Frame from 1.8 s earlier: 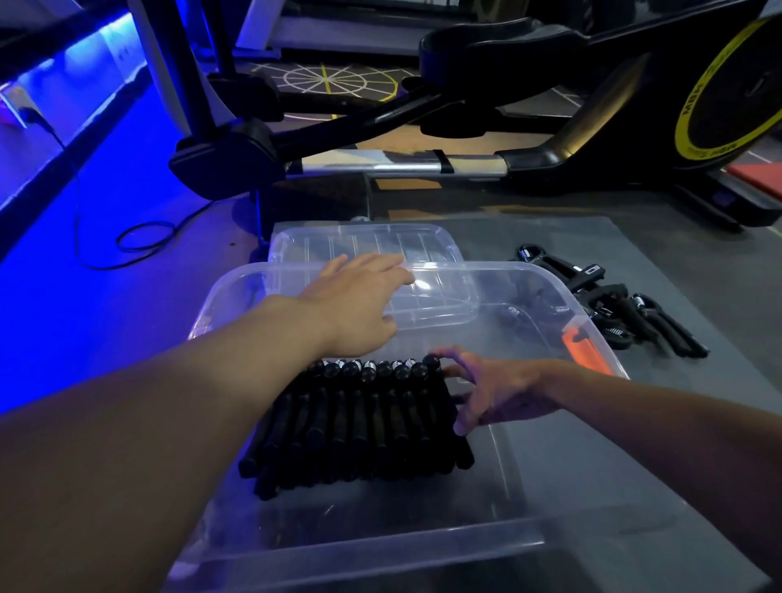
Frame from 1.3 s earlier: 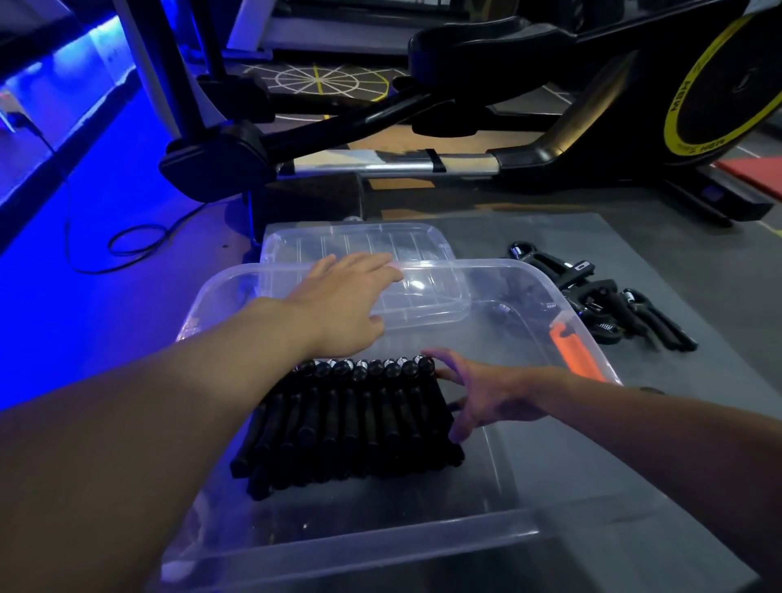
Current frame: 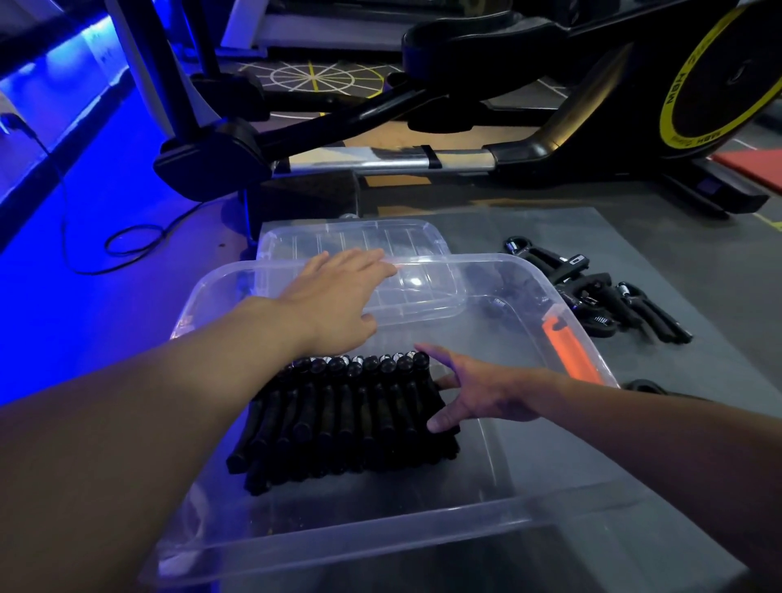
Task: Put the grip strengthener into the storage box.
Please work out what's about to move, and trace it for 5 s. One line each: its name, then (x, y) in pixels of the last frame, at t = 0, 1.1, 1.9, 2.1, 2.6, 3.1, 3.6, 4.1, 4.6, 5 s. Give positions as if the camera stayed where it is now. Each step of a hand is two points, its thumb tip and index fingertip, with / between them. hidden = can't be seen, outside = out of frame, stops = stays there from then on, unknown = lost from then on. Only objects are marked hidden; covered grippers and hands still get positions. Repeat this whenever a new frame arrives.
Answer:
black grip strengthener: (654, 390) (654, 390) (664, 411) (641, 419) (632, 424) (665, 397) (686, 301) (515, 291) (478, 315) (468, 334)
left hand: (372, 313)/(398, 257) (651, 383)/(621, 322) (684, 449)/(640, 351) (683, 450)/(637, 355) (692, 454)/(634, 356) (684, 407)/(632, 338) (631, 291)/(640, 224) (467, 238)/(491, 204) (439, 250)/(463, 231) (441, 266)/(469, 246)
right hand: (431, 435)/(411, 347) (665, 350)/(658, 328) (638, 434)/(663, 409) (622, 450)/(640, 415) (618, 458)/(634, 422) (640, 375)/(649, 370) (689, 237)/(679, 242) (522, 226)/(513, 228) (478, 288)/(475, 252) (483, 312)/(475, 281)

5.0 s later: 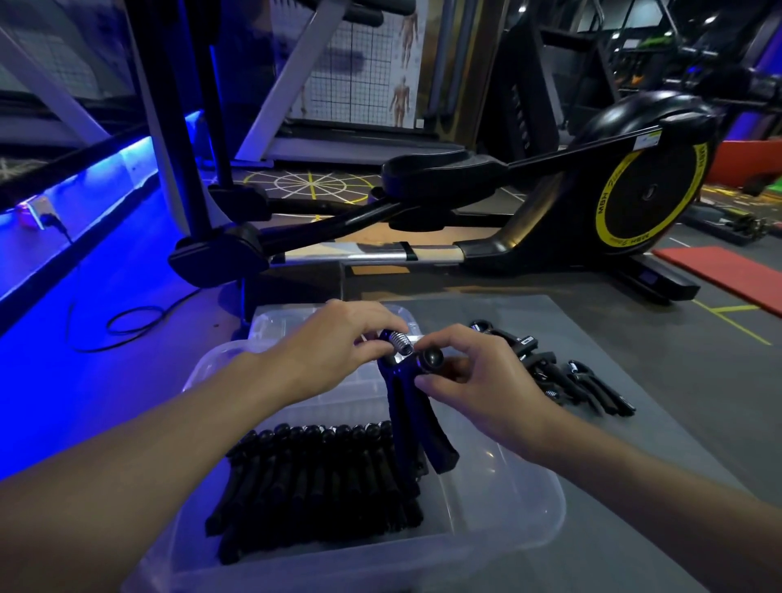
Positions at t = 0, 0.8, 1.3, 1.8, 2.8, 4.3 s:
black grip strengthener: (413, 397) (436, 443) (421, 458) (416, 470) (417, 470) (426, 477)
left hand: (393, 345)/(412, 330) (369, 377)/(384, 338) (363, 381)/(381, 340) (360, 386)/(379, 343) (360, 390)/(382, 346) (540, 432)/(505, 371)
right hand: (419, 379)/(411, 355) (433, 420)/(424, 406) (419, 436)/(413, 422) (403, 446)/(400, 429) (393, 435)/(404, 434) (534, 388)/(548, 374)

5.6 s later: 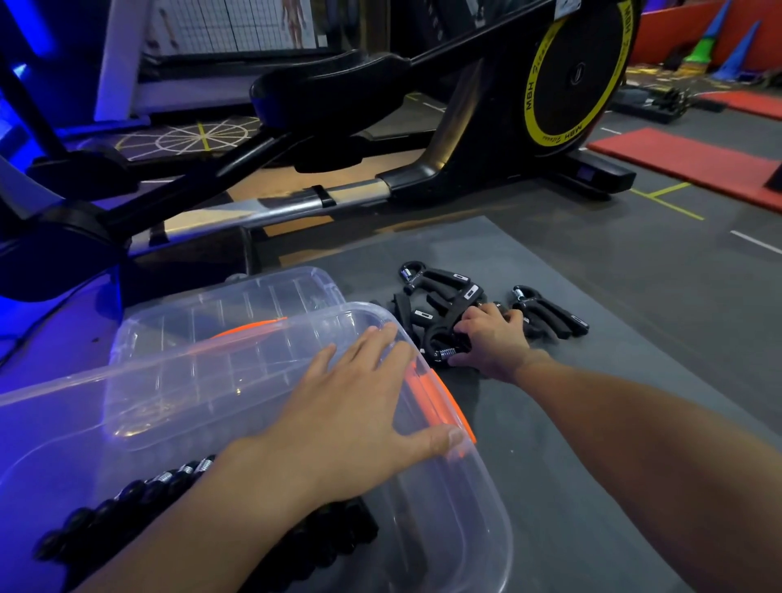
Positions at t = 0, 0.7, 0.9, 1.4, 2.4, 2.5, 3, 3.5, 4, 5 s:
black grip strengthener: (464, 336) (480, 294) (452, 262) (286, 347) (233, 465) (235, 472) (290, 479) (352, 466) (366, 459) (361, 471)
left hand: (466, 430)/(420, 339) (437, 381)/(426, 330) (382, 343)/(390, 268) (214, 347)/(242, 280) (191, 371)/(208, 345) (195, 373)/(213, 350) (221, 386)/(244, 351) (220, 397)/(243, 339) (226, 409)/(250, 339) (207, 425)/(238, 353)
right hand: (445, 358)/(453, 329) (453, 302)/(487, 308) (427, 279)/(465, 291) (270, 370)/(310, 358) (248, 479)/(198, 392) (254, 492)/(196, 412) (277, 433)/(261, 414) (328, 431)/(323, 415) (345, 434)/(338, 421) (298, 448)/(323, 422)

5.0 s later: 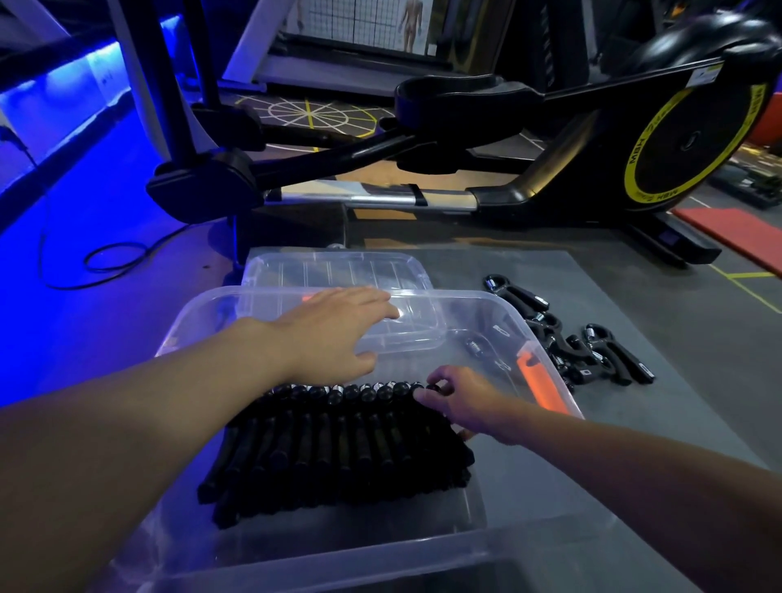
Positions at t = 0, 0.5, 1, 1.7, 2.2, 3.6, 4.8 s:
black grip strengthener: (513, 293) (513, 293) (513, 293) (513, 293) (513, 293) (513, 293) (527, 301)
left hand: (379, 350)/(405, 304) (379, 354)/(405, 307) (378, 357)/(406, 310) (402, 340)/(421, 298) (535, 330)/(511, 296) (545, 320)/(510, 286) (545, 318)/(514, 283)
right hand: (411, 395)/(425, 383) (404, 419)/(417, 363) (403, 386)/(419, 359) (435, 376)/(437, 347) (591, 353)/(581, 352) (488, 325)/(494, 312) (477, 315)/(489, 293)

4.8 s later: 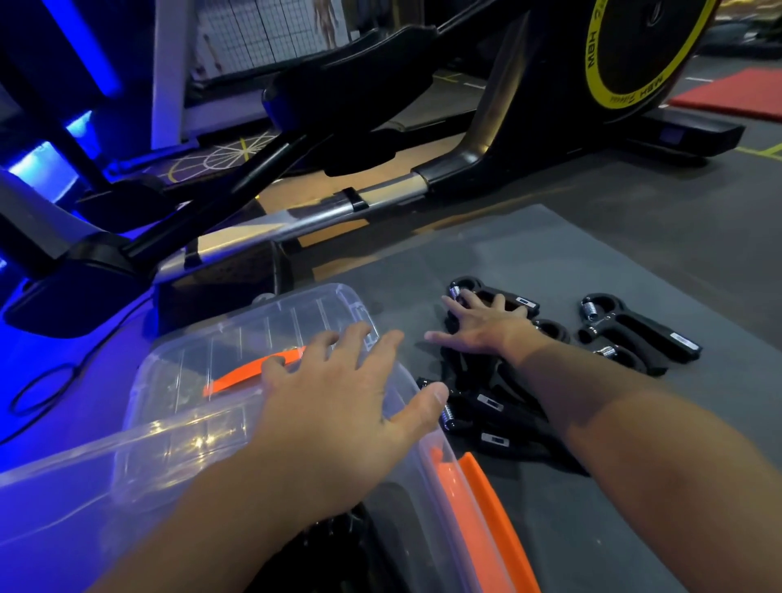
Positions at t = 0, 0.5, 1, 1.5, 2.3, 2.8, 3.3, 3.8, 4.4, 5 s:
black grip strengthener: (632, 329) (632, 329) (632, 329) (621, 329) (556, 305) (371, 468) (95, 589) outside (394, 573) (395, 571)
black grip strengthener: (489, 297) (520, 333) (544, 388) (553, 393) stops
black grip strengthener: (519, 422) (574, 492) outside stops
black grip strengthener: (617, 361) (674, 420) (755, 494) (773, 552) stops
black grip strengthener: (459, 377) (481, 438) (543, 523) (543, 523) (543, 523) hidden hidden hidden hidden hidden
left hand: (438, 389)/(408, 316) (441, 391)/(406, 325) (441, 384)/(402, 328) (438, 386)/(402, 323) (416, 381)/(403, 323) (228, 541)/(233, 412) outside (240, 504)/(239, 495) (377, 516)/(375, 500) (366, 523)/(361, 515)
right hand: (424, 341)/(441, 301) (464, 376)/(476, 345) (538, 371)/(550, 348) (604, 353)/(648, 308) (552, 347)/(620, 251) (394, 504)/(522, 303) outside/(270, 435) outside/(391, 522) outside/(396, 517) outside/(406, 494)

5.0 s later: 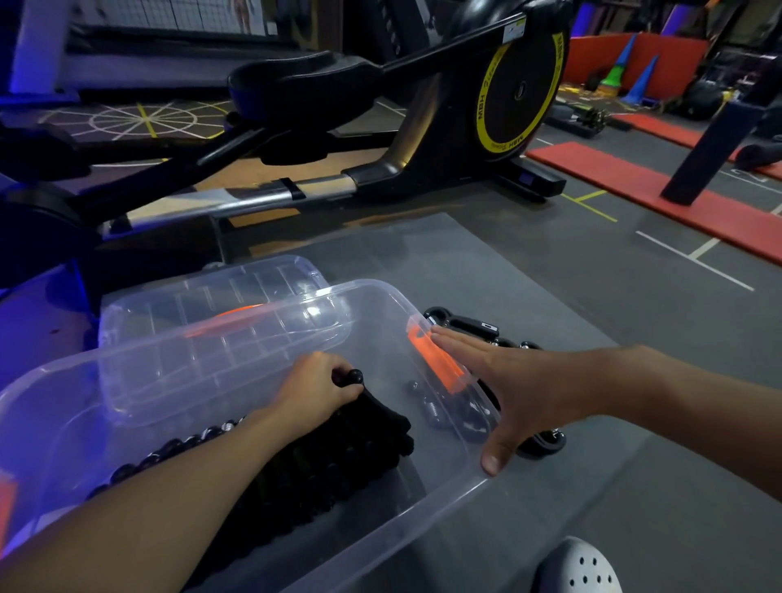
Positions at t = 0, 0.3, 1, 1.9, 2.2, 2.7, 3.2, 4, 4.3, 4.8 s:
black grip strengthener: (541, 440) (541, 440) (541, 440) (541, 440) (541, 440) (541, 440) (506, 416) (527, 351) (518, 360) (446, 366)
left hand: (360, 388)/(356, 384) (359, 388)/(353, 384) (409, 420)/(370, 367) (407, 436)/(366, 389) (410, 423)/(377, 374) (518, 431)/(478, 362) (502, 462)/(475, 363) (444, 388)/(414, 309) (331, 332)/(318, 283) (271, 357)/(272, 306)
right hand: (480, 479)/(420, 320) (481, 478)/(421, 322) (482, 475)/(419, 322) (478, 471)/(421, 321) (480, 465)/(428, 341) (514, 396)/(518, 370) (503, 436)/(510, 391) (503, 365)/(518, 340) (485, 371)/(505, 343) (423, 377)/(465, 345)

